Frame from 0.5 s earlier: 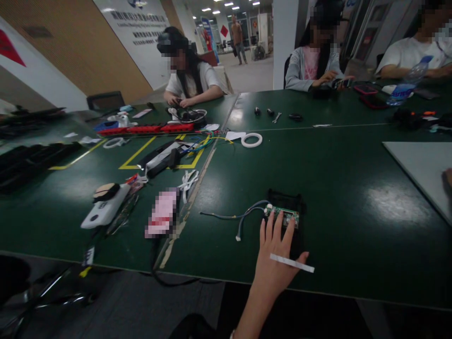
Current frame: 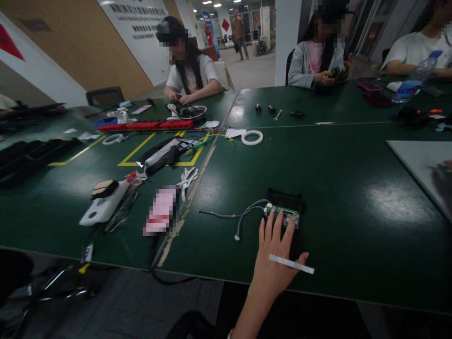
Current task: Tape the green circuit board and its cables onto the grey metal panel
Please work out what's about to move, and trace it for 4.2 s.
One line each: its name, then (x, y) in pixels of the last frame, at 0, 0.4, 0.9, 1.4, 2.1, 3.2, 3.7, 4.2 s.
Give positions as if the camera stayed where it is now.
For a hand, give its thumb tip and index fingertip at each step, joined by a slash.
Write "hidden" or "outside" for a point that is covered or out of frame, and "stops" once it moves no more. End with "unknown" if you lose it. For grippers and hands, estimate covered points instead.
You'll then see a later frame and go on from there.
white tape strip: (292, 264) (292, 264) (294, 264) (292, 264) (270, 258) (300, 271) (287, 263) (286, 245)
white tape strip: hidden hidden (312, 222) (295, 236) (293, 237) (295, 245) (286, 239) (287, 224)
white tape strip: hidden hidden (317, 219) (300, 230) (302, 232) (309, 228) (366, 203) hidden
left hand: (302, 255)/(296, 219) (305, 255)/(297, 220) (307, 257)/(298, 222) (306, 255)/(299, 222) (292, 243)/(295, 237) (305, 249)/(309, 224) (299, 244)/(299, 219) (306, 247)/(302, 208)

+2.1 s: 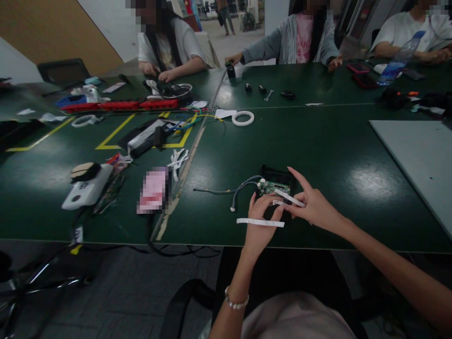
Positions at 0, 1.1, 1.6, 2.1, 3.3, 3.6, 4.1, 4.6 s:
green circuit board with black bracket and cables: (275, 188) (275, 188) (275, 188) (275, 188) (275, 185) (274, 186) (263, 189) (264, 190)
grey metal panel: (421, 163) (421, 163) (421, 163) hidden (350, 158) (331, 159) (321, 161) (317, 165)
white tape strip: (261, 222) (287, 229) (276, 225) (275, 212) (271, 217) (273, 219) (268, 224) (262, 225)
white tape strip: (281, 203) (283, 208) (275, 205) (276, 194) (272, 198) (275, 200) (270, 205) (264, 206)
white tape strip: (290, 198) (295, 192) (344, 171) hidden (323, 166) (314, 172) (348, 155) (377, 147)
left hand: (281, 208)/(283, 203) (292, 213)/(295, 191) (286, 209)/(287, 188) (293, 212)/(289, 179) (289, 220)/(284, 175) (290, 221)/(289, 178) (287, 227)/(283, 186) (279, 225)/(278, 188)
right hand: (285, 209)/(290, 170) (287, 210)/(301, 168) (350, 179)/(347, 162) unknown

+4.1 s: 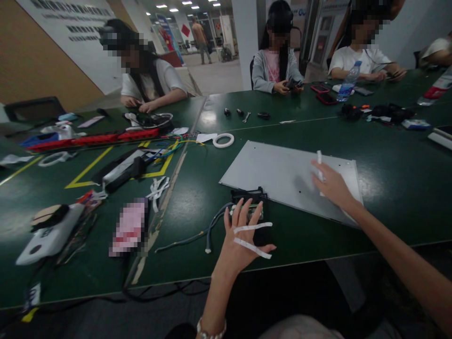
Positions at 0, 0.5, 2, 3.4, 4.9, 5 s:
green circuit board with black bracket and cables: (247, 210) (249, 210) (270, 192) (270, 180) stops
grey metal panel: (293, 178) (295, 180) (277, 204) (270, 195) stops
white tape strip: (253, 248) (247, 250) (272, 219) (260, 188) (238, 177) (237, 177)
white tape strip: (253, 227) (248, 229) (270, 202) (260, 174) (271, 175) (272, 174)
white tape strip: (320, 168) (345, 156) (320, 159) (285, 153) (288, 158) (288, 157)
left hand: (273, 248)/(263, 206) (265, 246)/(259, 208) (288, 220)/(273, 188) (276, 182)/(269, 160) (264, 175)/(263, 180) (263, 175)/(263, 178)
right hand: (315, 177)/(312, 163) (332, 171)/(337, 157) (312, 175)/(311, 161) (285, 160)/(281, 159) (285, 173)/(284, 173) (285, 173)/(284, 174)

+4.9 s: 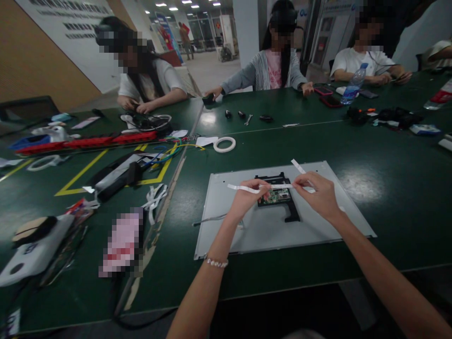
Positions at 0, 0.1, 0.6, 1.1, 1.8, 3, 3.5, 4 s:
white tape strip: (244, 188) (243, 189) (241, 189) (251, 184) (269, 171) (260, 163) (268, 187) (271, 216)
white tape strip: (281, 186) (281, 186) (282, 182) stops
white tape strip: (299, 169) (300, 168) (306, 165) (302, 167) (299, 169) (307, 164) (292, 168) (300, 198)
left hand: (273, 187)/(271, 191) (272, 186)/(271, 190) (268, 182)/(271, 185) (270, 177)/(271, 183) (276, 170)/(275, 173) (274, 162)/(273, 164) (273, 182)/(274, 184) (271, 204)/(271, 204)
right hand: (296, 185)/(295, 186) (296, 185)/(295, 186) (302, 183)/(299, 184) (299, 182)/(296, 182) (296, 182)/(293, 181) (303, 174)/(299, 173) (285, 189)/(284, 178) (291, 222)/(289, 211)

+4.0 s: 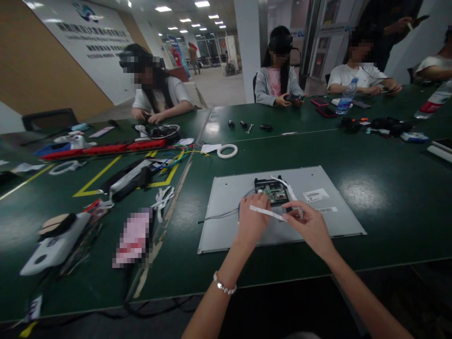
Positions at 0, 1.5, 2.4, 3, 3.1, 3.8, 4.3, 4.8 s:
white tape strip: (268, 213) (271, 215) (249, 201) (248, 200) (248, 199) (244, 195) (247, 194) (250, 195)
white tape strip: (292, 196) (302, 202) (257, 201) (253, 203) (253, 203) (258, 201) (258, 202) (257, 206)
left hand: (268, 203)/(268, 203) (250, 201)/(259, 206) (247, 189)/(248, 185) (247, 189)/(250, 186) (246, 189)/(248, 182) (239, 188)/(243, 185) (243, 190)/(248, 186) (250, 199)/(253, 189)
right hand: (285, 216)/(283, 208) (293, 220)/(295, 217) (256, 219)/(248, 212) (251, 222)/(245, 210) (251, 223)/(245, 210) (251, 217)/(248, 204) (250, 213)/(248, 201) (249, 218)/(247, 206)

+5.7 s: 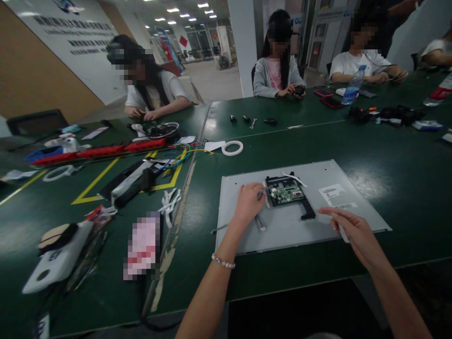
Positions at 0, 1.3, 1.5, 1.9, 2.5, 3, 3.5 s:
white tape strip: (340, 229) (309, 239) (314, 232) (314, 199) (308, 201) (313, 202) (309, 203)
left hand: (263, 195)/(266, 189) (298, 218)/(300, 207) (311, 232)/(313, 239) (297, 204)/(299, 200) (298, 207)/(297, 201) (291, 208)/(288, 206) (278, 238)/(278, 243)
right hand: (331, 216)/(321, 211) (328, 247)/(323, 254) (327, 244)/(315, 237) (322, 196)/(318, 196) (315, 200)/(318, 199) (331, 195)/(335, 192) (344, 239)/(330, 208)

